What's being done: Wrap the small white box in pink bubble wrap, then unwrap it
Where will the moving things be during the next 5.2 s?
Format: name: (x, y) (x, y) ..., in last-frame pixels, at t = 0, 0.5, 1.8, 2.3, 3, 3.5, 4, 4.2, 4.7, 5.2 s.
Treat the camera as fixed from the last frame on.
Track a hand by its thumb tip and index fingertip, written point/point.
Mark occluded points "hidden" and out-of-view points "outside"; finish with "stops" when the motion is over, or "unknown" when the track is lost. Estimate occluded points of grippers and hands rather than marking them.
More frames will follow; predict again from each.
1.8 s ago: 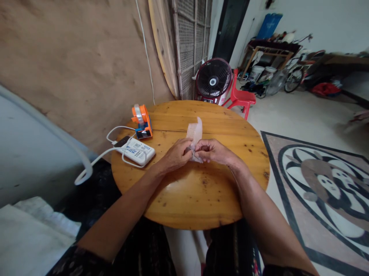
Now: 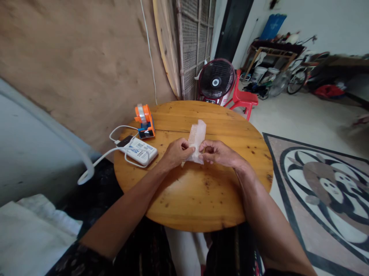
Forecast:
pink bubble wrap: (197, 140) (197, 143) (202, 150) (200, 152) stops
left hand: (194, 148)/(188, 150) (193, 151)/(187, 153) (195, 158)/(190, 158) stops
right hand: (199, 157)/(201, 153) (199, 156)/(202, 158) (215, 131)/(215, 129) (206, 138)/(203, 141) (213, 130)/(207, 130) (212, 130)/(209, 127) (213, 129)/(210, 127) (213, 130)/(210, 127) (207, 135)/(209, 134) (201, 139)/(206, 128)

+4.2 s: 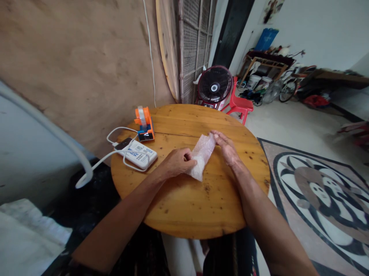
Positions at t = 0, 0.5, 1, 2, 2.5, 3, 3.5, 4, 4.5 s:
pink bubble wrap: (202, 155) (201, 155) (199, 156) (201, 157) (201, 155) (195, 167) (192, 167) (189, 168) (192, 170)
left hand: (195, 162)/(190, 163) (195, 162)/(191, 163) (195, 162)/(190, 163) (194, 162)/(201, 156) (194, 162)/(200, 159) (197, 162)/(198, 150) (196, 165)/(201, 164) (193, 166)/(200, 163) (188, 175)/(200, 161)
right hand: (214, 135)/(210, 132) (208, 140)/(209, 139) (201, 144)/(206, 132) (202, 142)/(207, 133) (202, 140)/(207, 132) (195, 165)/(194, 157) (196, 170)/(192, 161) (194, 171)/(192, 165) (197, 180)/(186, 169)

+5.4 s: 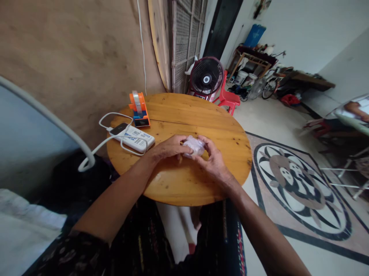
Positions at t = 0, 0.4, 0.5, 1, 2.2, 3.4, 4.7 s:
pink bubble wrap: (193, 147) (189, 146) (190, 145) (191, 145) (191, 149) (188, 148) (185, 147)
left hand: (193, 151)/(194, 147) (192, 144)/(189, 147) (193, 146)/(191, 145) (195, 148)/(195, 145) (193, 150)/(195, 145) (192, 146)/(194, 143) (190, 139)/(193, 141)
right hand: (193, 156)/(197, 137) (189, 151)/(194, 130) (190, 148)/(194, 129) (193, 148)/(196, 131) (198, 140)/(194, 141) (194, 149)/(189, 143) (189, 153)/(192, 135)

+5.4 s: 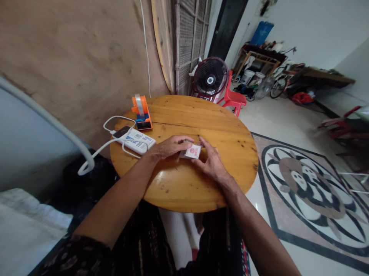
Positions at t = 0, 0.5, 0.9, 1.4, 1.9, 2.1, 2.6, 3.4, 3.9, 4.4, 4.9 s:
right hand: (193, 159)/(199, 137) (194, 157)/(198, 138) (193, 158)/(198, 139) (194, 157)/(198, 139) (193, 157)/(196, 143) (194, 157)/(196, 144) stops

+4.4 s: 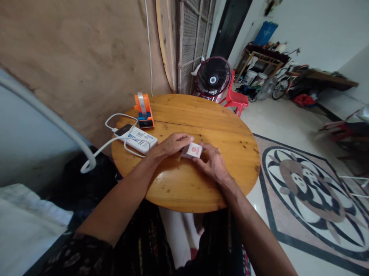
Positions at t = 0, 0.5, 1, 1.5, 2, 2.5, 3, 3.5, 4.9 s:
left hand: (195, 139)/(192, 146) (194, 138)/(192, 146) (193, 137)/(192, 146) (192, 137)/(191, 145) (189, 146)/(193, 142) (191, 150)/(194, 144) (190, 151)/(195, 145) (190, 151)/(194, 147) (194, 155)/(198, 144)

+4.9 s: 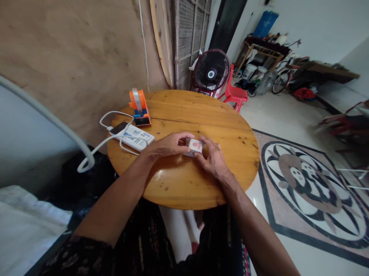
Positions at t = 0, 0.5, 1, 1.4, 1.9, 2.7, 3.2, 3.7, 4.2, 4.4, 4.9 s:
small white box: (195, 146) (195, 146) (195, 146) (195, 145) (193, 140) (191, 139) (190, 139) (192, 141) stops
left hand: (192, 152)/(196, 141) (191, 151)/(196, 139) (189, 152)/(196, 137) (191, 151)/(196, 141) (188, 147)/(192, 132) (192, 146)/(193, 137) stops
right hand: (196, 154)/(198, 137) (197, 151)/(199, 139) (206, 144)/(205, 139) (210, 133)/(205, 131) (199, 128)/(199, 124) (191, 143)/(190, 136) (191, 140)/(191, 137) (193, 137)/(193, 138) (194, 137)/(193, 138) (195, 136)/(194, 138) (196, 134)/(196, 136)

